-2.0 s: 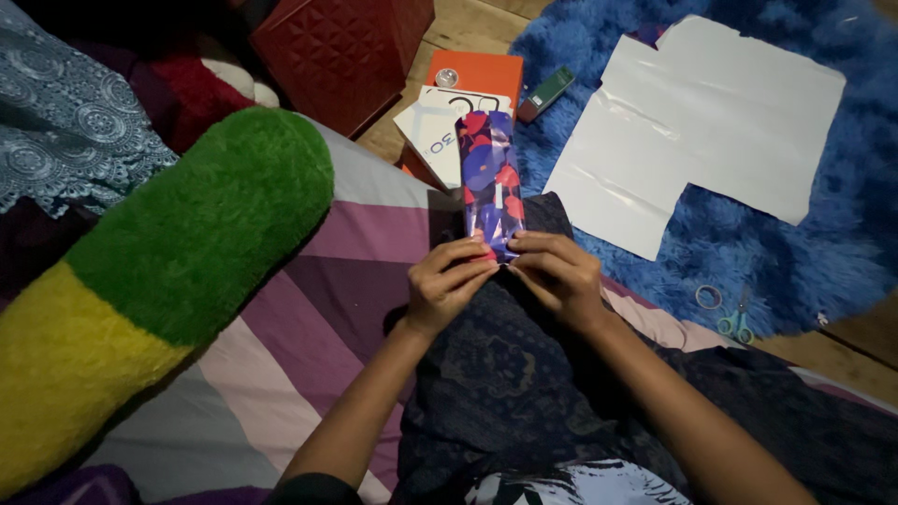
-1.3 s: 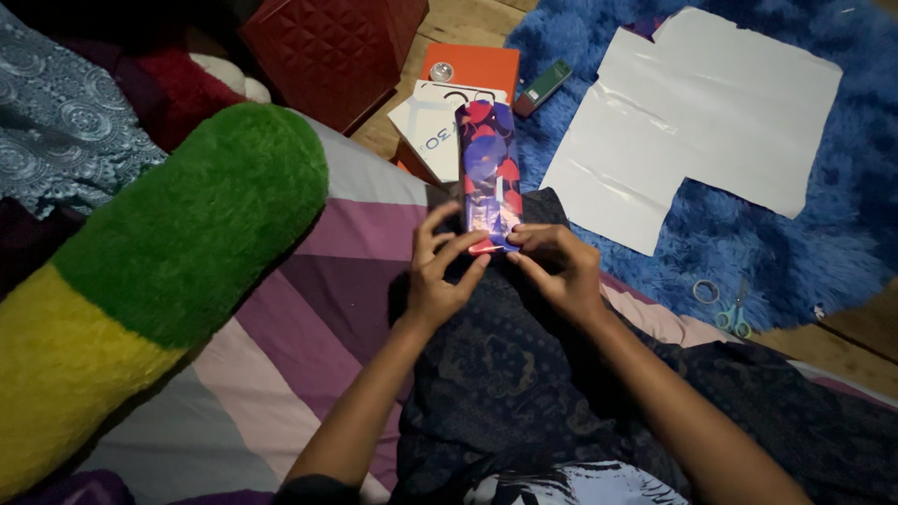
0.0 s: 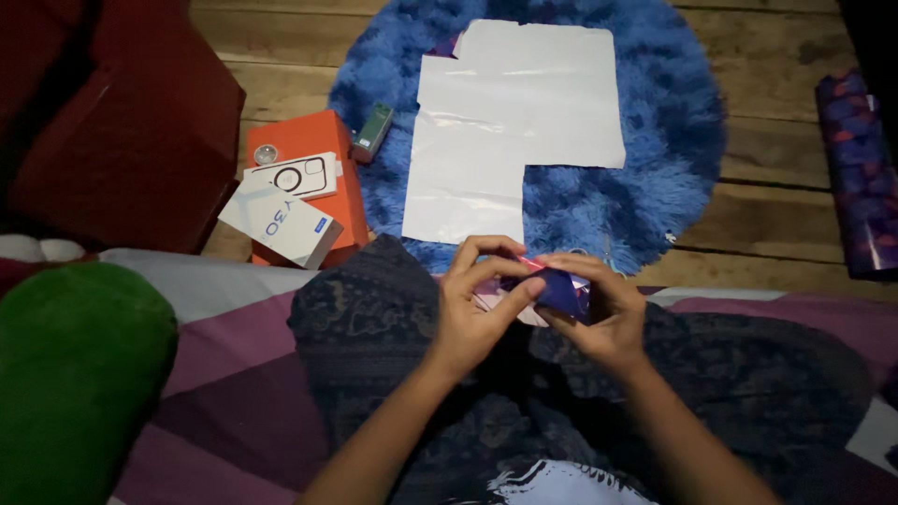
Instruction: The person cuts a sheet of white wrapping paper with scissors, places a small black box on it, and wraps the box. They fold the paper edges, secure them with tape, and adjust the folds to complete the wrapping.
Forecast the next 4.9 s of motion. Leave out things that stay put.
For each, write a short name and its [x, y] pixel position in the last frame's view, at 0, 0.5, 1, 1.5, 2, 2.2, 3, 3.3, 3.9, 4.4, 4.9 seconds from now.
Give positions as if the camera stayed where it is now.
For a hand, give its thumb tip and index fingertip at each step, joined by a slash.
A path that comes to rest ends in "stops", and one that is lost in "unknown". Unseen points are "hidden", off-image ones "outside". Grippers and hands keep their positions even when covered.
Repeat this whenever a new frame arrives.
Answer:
box wrapped in purple and red patterned paper: [544, 289] [546, 292] [590, 225] [555, 210] [554, 206] [567, 223] [557, 274] [550, 292] [549, 298] [552, 301] [564, 298]
left hand: [537, 285]/[530, 263] [543, 277]/[535, 259] [532, 267]/[533, 253] [524, 256]/[538, 256] [535, 283]/[532, 257] [525, 286]/[522, 256] [555, 251]/[559, 263] [559, 252]/[547, 275] [556, 244]/[554, 248] [561, 188]/[567, 206] [574, 181]/[563, 231]
right hand: [538, 310]/[553, 266] [540, 314]/[559, 271] [552, 297]/[555, 272] [559, 304]/[555, 270] [598, 242]/[634, 189] [618, 210]/[638, 159] [592, 229]/[595, 228] [580, 240]/[581, 239] [574, 243]/[572, 246] [580, 245]/[573, 245] [600, 236]/[602, 239]

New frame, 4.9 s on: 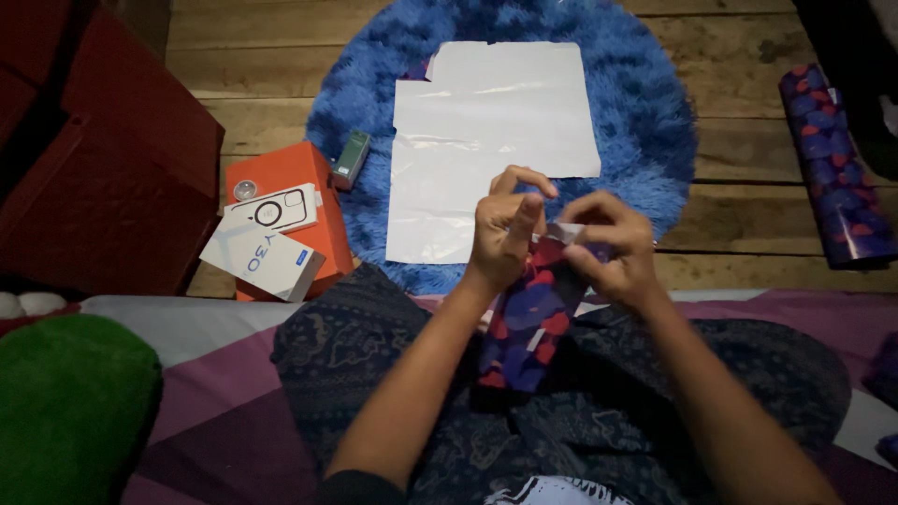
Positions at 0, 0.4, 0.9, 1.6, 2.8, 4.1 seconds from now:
box wrapped in purple and red patterned paper: [535, 309] [544, 307] [532, 290] [543, 271] [544, 297] [541, 307]
left hand: [535, 195]/[530, 242] [519, 205]/[531, 252] [566, 215]/[550, 249] [544, 275]/[539, 251] [529, 315]/[535, 289] [531, 290]/[510, 263]
right hand: [566, 246]/[569, 248] [592, 238]/[574, 248] [550, 304]/[552, 269] [573, 252]/[587, 213] [568, 324]/[568, 288] [574, 283]/[596, 268]

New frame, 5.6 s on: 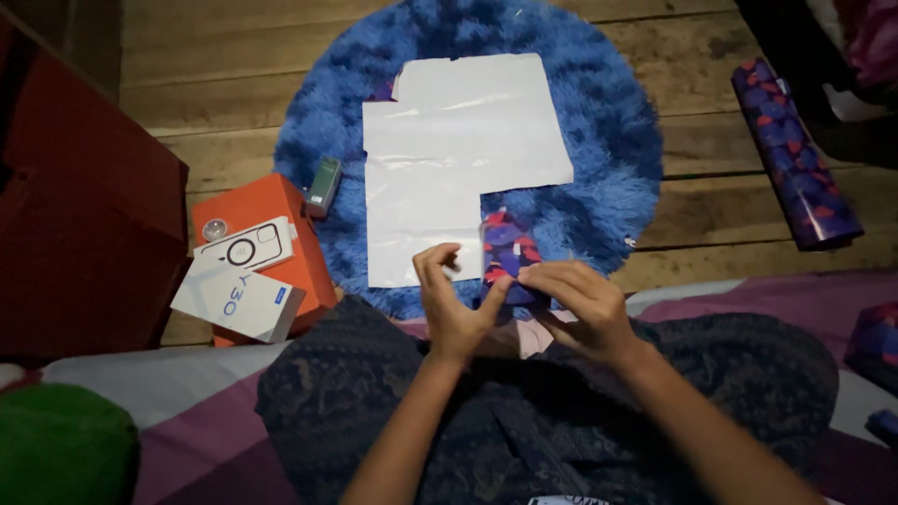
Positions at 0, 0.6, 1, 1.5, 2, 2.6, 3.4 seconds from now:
box wrapped in purple and red patterned paper: [511, 262] [432, 225] [418, 239] [431, 250] [417, 253] [400, 248] [403, 244]
small light blue scissors: [573, 268] [573, 268] [573, 268] [573, 268] [576, 275] [564, 224] [491, 242]
left hand: [504, 280]/[461, 251] [492, 267]/[492, 257] [487, 259]/[487, 253] [483, 258]/[487, 251] [468, 250]/[470, 253] [454, 229]/[451, 225] [461, 229]/[456, 226]
right hand: [534, 306]/[528, 276] [526, 263]/[535, 226] [497, 261]/[508, 235] [507, 240]/[509, 233] [575, 293]/[592, 283] [560, 241]/[567, 230] [485, 264]/[487, 245]

